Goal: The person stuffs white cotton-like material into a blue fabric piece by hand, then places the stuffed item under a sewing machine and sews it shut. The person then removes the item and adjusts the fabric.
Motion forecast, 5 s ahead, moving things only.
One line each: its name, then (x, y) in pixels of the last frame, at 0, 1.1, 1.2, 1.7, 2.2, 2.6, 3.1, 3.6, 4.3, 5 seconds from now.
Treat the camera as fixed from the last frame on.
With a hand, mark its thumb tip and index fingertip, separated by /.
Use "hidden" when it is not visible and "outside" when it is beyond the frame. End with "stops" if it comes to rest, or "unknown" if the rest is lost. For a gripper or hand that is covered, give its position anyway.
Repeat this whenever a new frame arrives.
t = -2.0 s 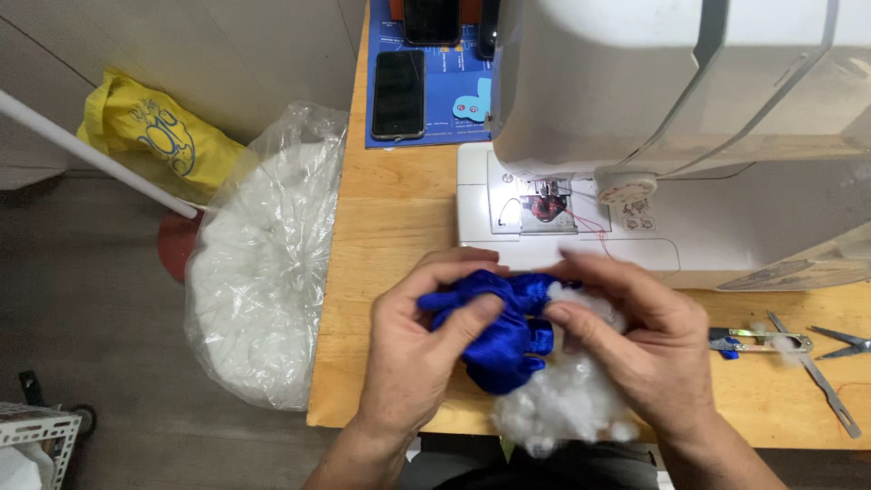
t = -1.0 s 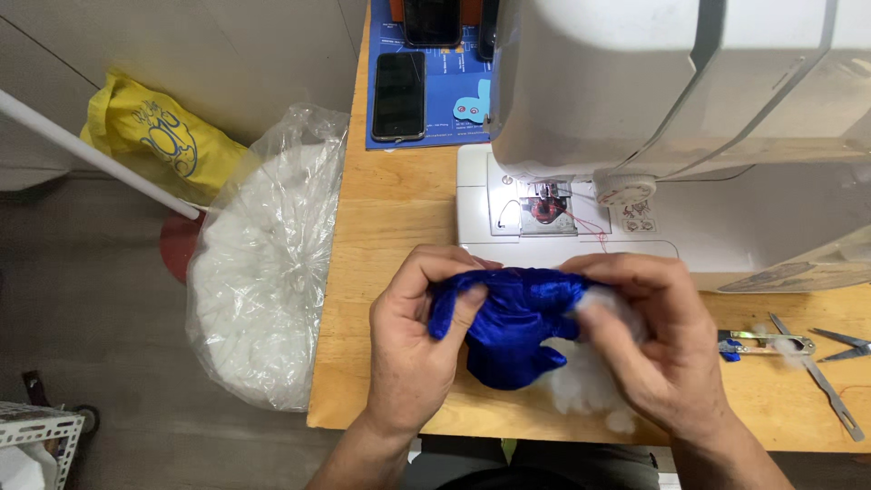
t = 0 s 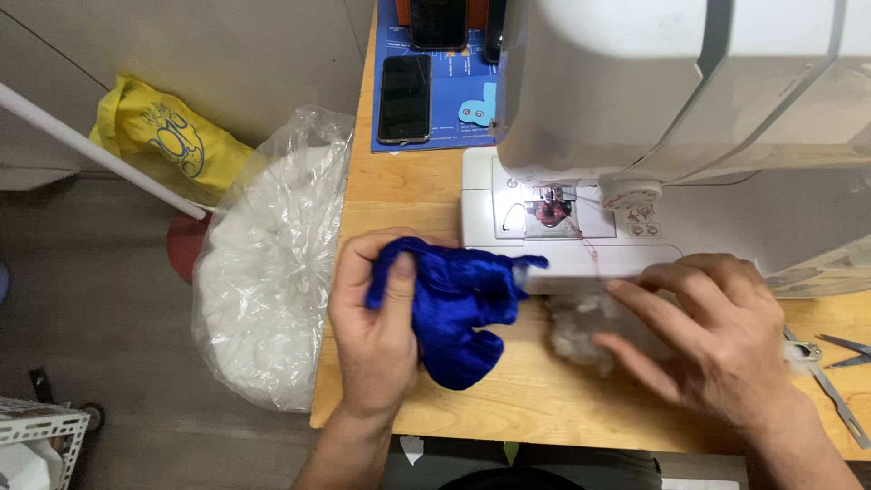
blue velvet fabric piece: (453, 308) (543, 348) (546, 352) (588, 394) (596, 349) (598, 335) (578, 302) (547, 293) (536, 312) (548, 353)
clump of white stuffing: (599, 331) (740, 298) stops
left hand: (407, 261)/(409, 251) (547, 301)/(541, 297) (569, 326)/(524, 252) (588, 373)/(536, 292) (600, 371)/(547, 326) (585, 346)/(583, 313) (579, 339)/(573, 313) (537, 312)/(539, 304) (535, 322)/(548, 297) (549, 363)/(567, 320)
right hand: (594, 338)/(617, 291) (564, 328)/(577, 320) (578, 326)/(596, 323) (612, 368)/(639, 356) (618, 343)/(645, 334) (624, 316)/(622, 304) (620, 330)/(598, 298) (569, 330)/(570, 310) (579, 339)/(564, 342) (610, 347)/(580, 386)

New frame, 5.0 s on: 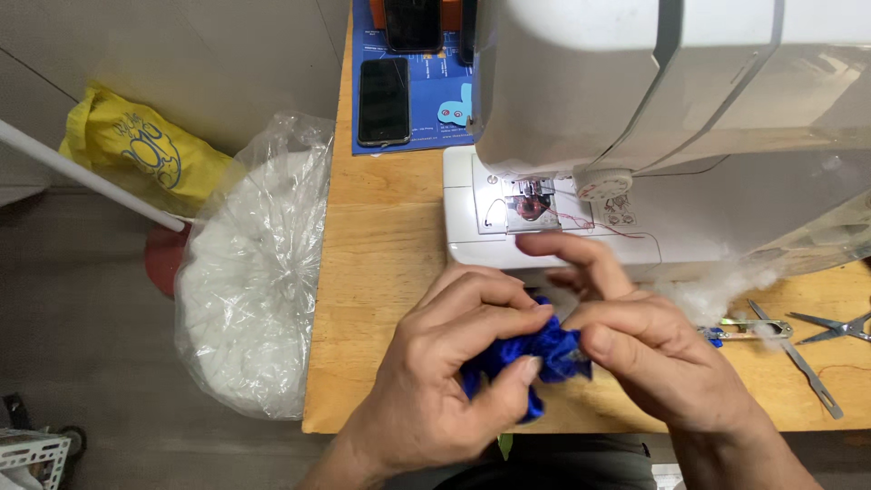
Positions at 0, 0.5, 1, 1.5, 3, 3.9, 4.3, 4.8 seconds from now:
blue velvet fabric piece: (533, 351) (537, 353) (537, 333) (550, 346) (557, 389) (555, 393) (553, 389) (553, 371)
left hand: (534, 362)/(550, 318) (527, 337)/(526, 336) (524, 337)/(527, 315) (528, 316)/(555, 299) (560, 330)/(567, 325) (539, 310)/(539, 319) (517, 292)/(515, 315) (532, 313)/(530, 325)
right hand: (592, 342)/(566, 383) (559, 319)/(550, 366) (557, 347)/(566, 320) (581, 335)/(561, 332) (591, 363)/(597, 336) (569, 369)/(579, 344) (563, 378)/(582, 366) (557, 354)/(570, 335)

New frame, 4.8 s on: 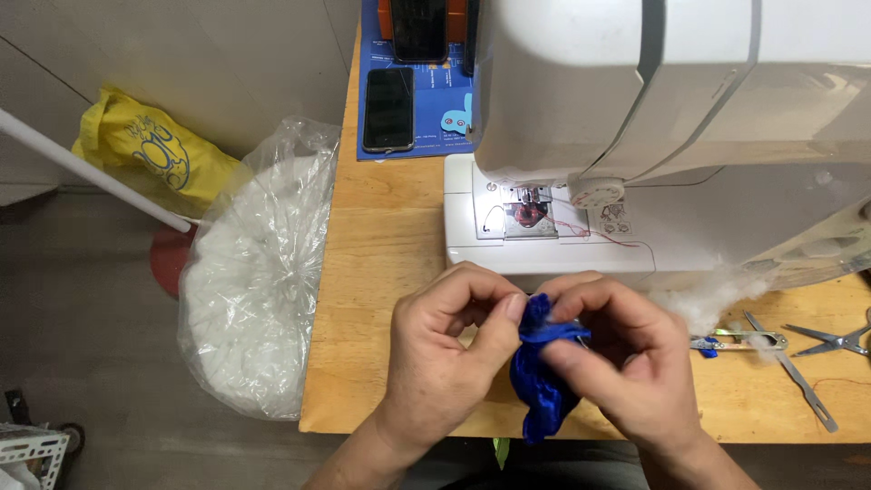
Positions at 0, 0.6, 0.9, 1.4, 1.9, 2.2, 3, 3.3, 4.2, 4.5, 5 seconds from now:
blue velvet fabric piece: (543, 365) (556, 364) (545, 340) (530, 322) (549, 332) (536, 328) (538, 360) (554, 374) (524, 336) (544, 350) (528, 329)
left hand: (523, 308)/(521, 319) (518, 303)/(527, 308) (525, 300)/(522, 306) (498, 295)/(506, 299) (512, 299)/(524, 301) (566, 343)/(546, 323) (553, 347)/(533, 340) (537, 341)/(523, 333) (520, 318)/(518, 296) (533, 318)/(530, 278) (560, 343)/(533, 320)
right hand: (547, 350)/(561, 332) (588, 322)/(584, 326) (554, 331)/(560, 322) (595, 331)/(594, 322) (578, 318)/(552, 304) (584, 316)/(559, 306) (583, 338)/(559, 348) (610, 341)/(602, 355) (536, 371)/(549, 364) (575, 343)/(577, 335) (584, 309)/(578, 314)

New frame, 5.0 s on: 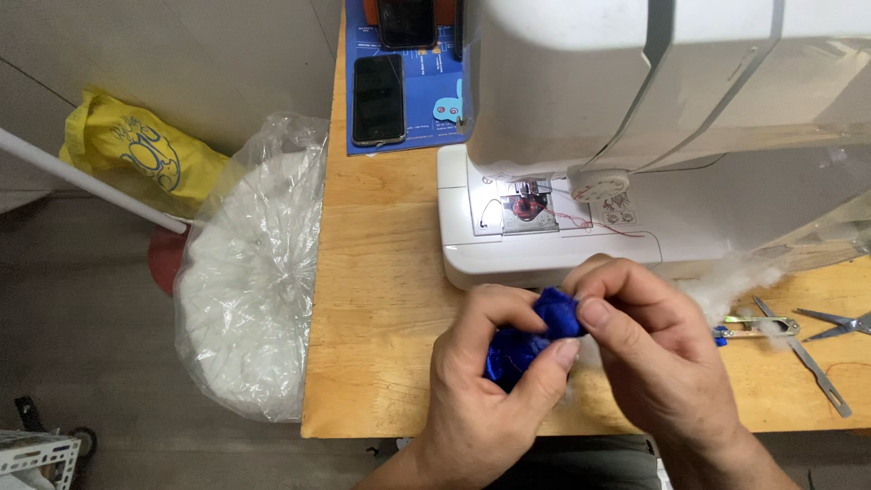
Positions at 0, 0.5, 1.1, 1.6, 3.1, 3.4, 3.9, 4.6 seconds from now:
blue velvet fabric piece: (533, 338) (571, 342) (541, 344) (575, 389) (534, 351) (536, 384) (541, 386) (546, 387)
left hand: (569, 353)/(539, 330) (546, 354)/(535, 354) (517, 328)/(524, 329) (569, 375)/(550, 350) (517, 329)/(518, 335) (519, 332)/(524, 358) (530, 347)/(540, 363) (530, 340)/(531, 340)
right hand: (593, 313)/(586, 318) (624, 311)/(595, 306) (565, 355)/(571, 345) (601, 331)/(609, 319) (572, 362)/(578, 344) (590, 356)/(590, 349) (594, 365)/(589, 360) (590, 357)/(589, 344)

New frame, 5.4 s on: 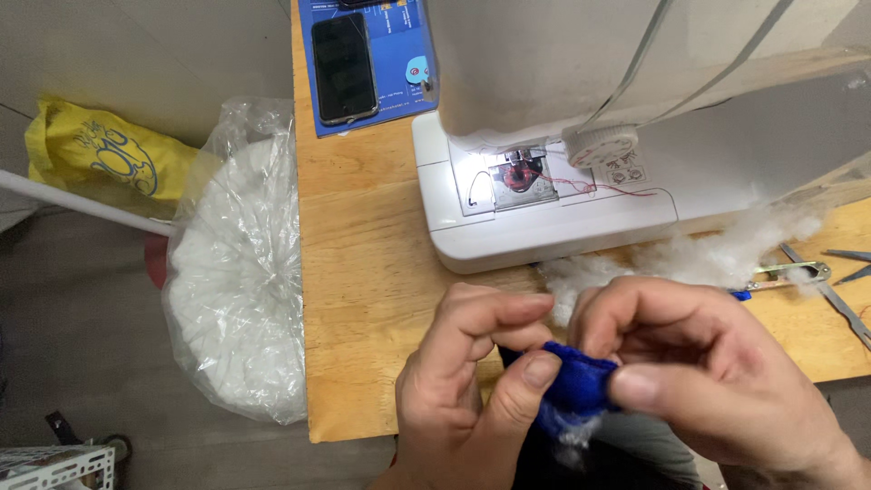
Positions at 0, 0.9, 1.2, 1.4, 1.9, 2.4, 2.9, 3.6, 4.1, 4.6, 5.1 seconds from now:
blue velvet fabric piece: (569, 388) (551, 314) (562, 309) (564, 344) (557, 358) (556, 354) (573, 365) (525, 341) (528, 344) (461, 290) (471, 216)
left hand: (544, 365)/(541, 310) (560, 429)/(572, 420) (562, 359)/(561, 330) (552, 346)/(551, 336) (566, 371)/(545, 368) (513, 365)/(529, 360) (563, 373)/(553, 349) (485, 315)/(513, 309) (514, 316)/(519, 326) (470, 254)/(464, 256) (483, 166)/(469, 186)
right hand: (616, 384)/(596, 371) (618, 384)/(672, 383) (652, 373)/(663, 350) (614, 350)/(627, 317) (619, 347)/(598, 315) (612, 332)/(590, 331) (646, 348)/(624, 340) (572, 360)/(584, 336) (581, 343)/(576, 313) (514, 299)/(503, 292) (515, 250)/(490, 230)

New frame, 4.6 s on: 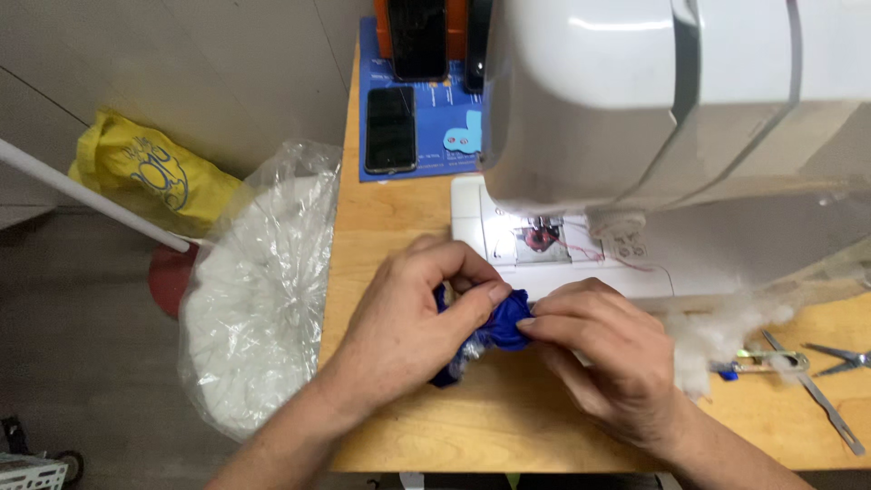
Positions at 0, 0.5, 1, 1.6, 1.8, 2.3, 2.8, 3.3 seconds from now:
blue velvet fabric piece: (490, 327) (501, 267) (497, 247) (495, 226) (491, 219) (493, 227) (487, 209) (500, 215)
left hand: (503, 296)/(496, 298) (513, 227)/(498, 241) (464, 274)/(499, 263) (492, 231)/(498, 249) (492, 218)/(490, 250) (499, 219)/(507, 245) (497, 206)/(500, 226) (475, 192)/(503, 215)
right hand: (536, 340)/(526, 333) (540, 298)/(518, 280) (545, 291)/(526, 276) (553, 266)/(530, 271) (553, 269)/(531, 274) (570, 277)/(561, 258) (554, 293)/(537, 245) (548, 285)/(544, 225)

